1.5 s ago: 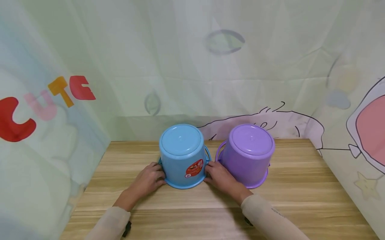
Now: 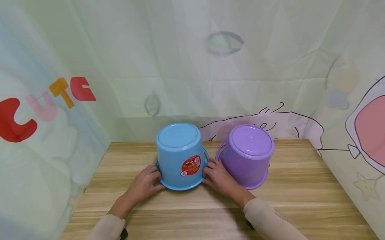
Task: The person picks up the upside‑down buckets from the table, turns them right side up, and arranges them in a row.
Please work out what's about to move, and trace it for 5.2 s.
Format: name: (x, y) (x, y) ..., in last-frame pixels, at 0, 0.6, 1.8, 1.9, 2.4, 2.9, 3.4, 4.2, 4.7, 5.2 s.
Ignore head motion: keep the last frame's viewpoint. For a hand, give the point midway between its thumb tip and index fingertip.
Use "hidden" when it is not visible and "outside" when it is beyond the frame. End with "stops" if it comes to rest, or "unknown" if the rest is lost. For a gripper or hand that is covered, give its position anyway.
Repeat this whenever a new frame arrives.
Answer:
blue plastic bucket: (180, 157) (181, 154) (184, 153) (183, 152) (184, 151) (184, 149) (183, 142) (182, 142) (185, 153) (186, 162)
left hand: (157, 184) (156, 181) (154, 172) (154, 170) (154, 169) (154, 168) (150, 162) (147, 156) (148, 153) (151, 151)
right hand: (197, 179) (197, 178) (201, 163) (201, 162) (201, 162) (202, 160) (202, 158) (203, 154) (205, 150) (205, 146)

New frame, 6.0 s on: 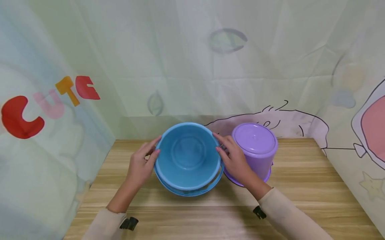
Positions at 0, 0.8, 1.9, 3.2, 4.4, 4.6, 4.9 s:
left hand: (154, 144) (152, 135) (155, 133) (157, 134) (159, 144) (160, 146) (161, 146)
right hand: (207, 140) (206, 133) (204, 129) (204, 129) (202, 137) (202, 141) (203, 142)

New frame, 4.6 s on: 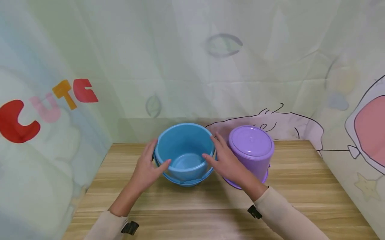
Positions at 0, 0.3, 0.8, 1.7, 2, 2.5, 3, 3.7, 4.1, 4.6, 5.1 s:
blue plastic bucket: (185, 153) (185, 153) (186, 152) (188, 147) stops
left hand: (158, 149) (158, 149) (159, 149) (161, 142) (162, 141) (161, 137) (168, 138) (185, 147) (198, 156) (213, 172) (220, 179)
right hand: (200, 144) (200, 145) (200, 144) (201, 139) (201, 138) (204, 138) (221, 138) (259, 144) (273, 149) (272, 160) (267, 168)

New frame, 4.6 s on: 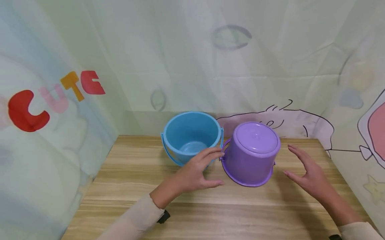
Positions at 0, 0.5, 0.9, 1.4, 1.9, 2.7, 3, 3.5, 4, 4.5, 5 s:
left hand: (216, 167) (223, 175) (224, 177) (224, 177) (221, 174) (220, 175) (220, 175) (221, 176) (223, 172) stops
right hand: (277, 158) (271, 166) (268, 173) (264, 176) (263, 176) (262, 174) (260, 173) (261, 173) (263, 173) (265, 174) (273, 174)

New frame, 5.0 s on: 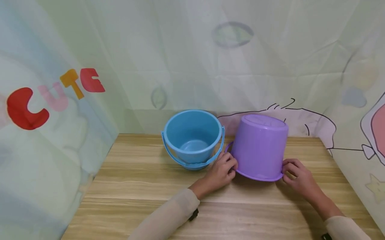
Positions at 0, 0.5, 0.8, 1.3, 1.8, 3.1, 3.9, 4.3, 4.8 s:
purple plastic bucket: (259, 148) (262, 143) (267, 139) (265, 131) (265, 125) (267, 140) (265, 142) stops
left hand: (226, 169) (229, 165) (234, 161) (232, 153) (232, 147) (230, 131) (230, 123) stops
right hand: (274, 173) (279, 168) (287, 163) (288, 158) (291, 148) (294, 141) (291, 131) (288, 128) (287, 128)

